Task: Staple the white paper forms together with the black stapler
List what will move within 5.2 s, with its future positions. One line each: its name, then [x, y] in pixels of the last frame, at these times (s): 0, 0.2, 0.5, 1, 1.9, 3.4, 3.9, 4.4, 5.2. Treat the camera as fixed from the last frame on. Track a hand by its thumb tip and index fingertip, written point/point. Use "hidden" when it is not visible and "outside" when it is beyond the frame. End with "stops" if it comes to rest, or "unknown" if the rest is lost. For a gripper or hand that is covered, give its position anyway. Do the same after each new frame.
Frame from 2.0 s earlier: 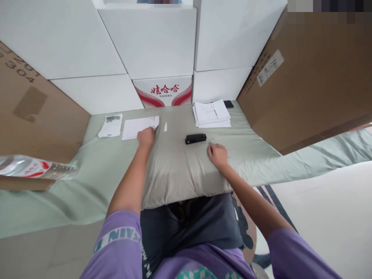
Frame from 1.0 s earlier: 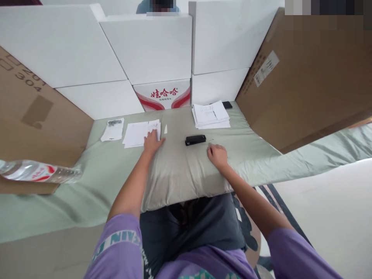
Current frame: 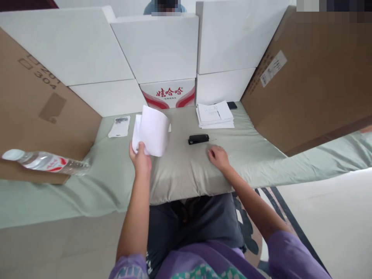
white paper forms: [152, 132] [169, 155] [168, 179] [184, 168] [188, 167] [197, 179] [188, 170] [188, 167] [178, 165]
left hand: [141, 142]/[135, 136] [149, 161]/[144, 154] [145, 169]/[149, 165] [159, 174]/[157, 166] [175, 170]/[176, 168] [174, 189]/[178, 181] [171, 174]/[169, 169] [173, 169]/[173, 166] [163, 168]/[162, 165]
right hand: [208, 152]/[209, 155] [198, 161]/[193, 155] [197, 169]/[194, 163] [199, 173]/[197, 171] [202, 168]/[204, 173] [213, 180]/[213, 172] [205, 174]/[202, 172] [204, 169]/[203, 173] [198, 171]/[198, 166]

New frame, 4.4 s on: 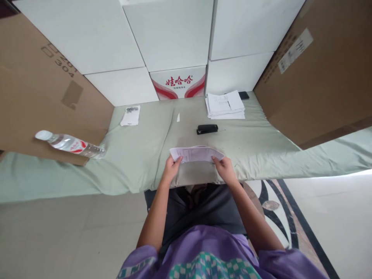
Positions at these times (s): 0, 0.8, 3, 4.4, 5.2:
white paper forms: [196, 154] [186, 153] [187, 144] stops
left hand: [182, 155]/[181, 154] [172, 155]/[170, 152] [171, 144]/[172, 142] [172, 147]/[173, 145] [175, 148]/[174, 147]
right hand: [212, 156]/[211, 160] [207, 159]/[206, 154] [197, 121]/[196, 123] stops

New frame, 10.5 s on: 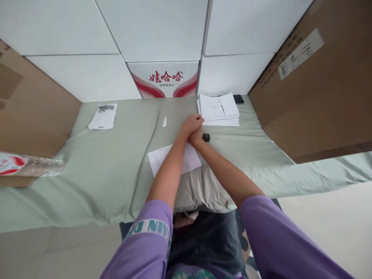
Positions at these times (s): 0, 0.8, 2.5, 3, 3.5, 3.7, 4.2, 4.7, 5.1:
white paper forms: [178, 160] [178, 160] [178, 160] [178, 160] [178, 160] [172, 163] [171, 170] stops
black stapler: [204, 137] [197, 140] [201, 137] [202, 141] [199, 140] [198, 139] [196, 140] stops
left hand: [199, 118]/[199, 121] [185, 135]/[188, 136] [204, 124]/[200, 131] [203, 124]/[199, 132] [184, 122]/[188, 125] [182, 145]/[180, 137] [181, 153]/[176, 146] [177, 148]/[177, 148] [177, 149]/[177, 148]

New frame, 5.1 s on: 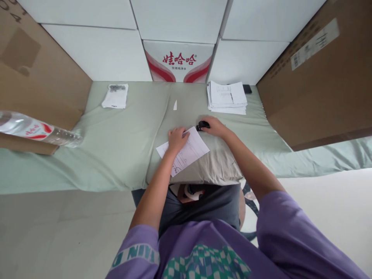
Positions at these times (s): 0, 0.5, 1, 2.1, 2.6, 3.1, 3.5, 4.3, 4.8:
black stapler: [204, 125] [205, 125] [204, 126] [204, 130] [205, 128] [206, 128] [208, 127] [208, 135] [215, 134]
left hand: [188, 133]/[188, 133] [192, 130]/[193, 133] [194, 130]/[195, 132] [200, 117]/[201, 117] [199, 118]/[200, 118] [197, 117]/[198, 117] [198, 117]/[197, 115] [205, 136]/[204, 131] [210, 133]/[207, 135]
right hand: [202, 129]/[200, 125] [203, 129]/[201, 126] [203, 131]/[201, 128] [202, 134]/[201, 125] [203, 112]/[203, 110] [205, 112]/[202, 113] [204, 128]/[205, 127] [211, 133]/[209, 134] [223, 128]/[218, 131]

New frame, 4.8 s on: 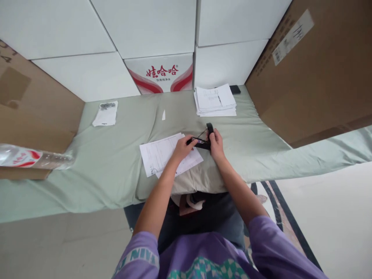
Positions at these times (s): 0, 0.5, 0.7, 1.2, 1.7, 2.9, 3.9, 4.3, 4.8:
black stapler: [203, 140] [202, 143] [203, 143] [210, 139] [210, 139] [216, 135] stops
small white packet of staples: [106, 113] [106, 113] [106, 113] [106, 113] [106, 113] [106, 113] [107, 110] [124, 116] [183, 149]
left hand: [197, 140]/[195, 142] [196, 145]/[198, 143] [195, 145]/[197, 142] [194, 144]/[195, 141] [194, 144]/[194, 140] [186, 142]/[185, 138] [104, 119]/[107, 120] [119, 120]/[121, 122] [162, 155]/[159, 158]
right hand: [209, 133]/[206, 137] [204, 141]/[207, 139] [209, 138]/[207, 136] [230, 134]/[217, 131] [236, 130]/[223, 131] [241, 129]/[229, 132] [238, 131]/[228, 131] [238, 138]/[252, 133] [198, 156]/[194, 148]

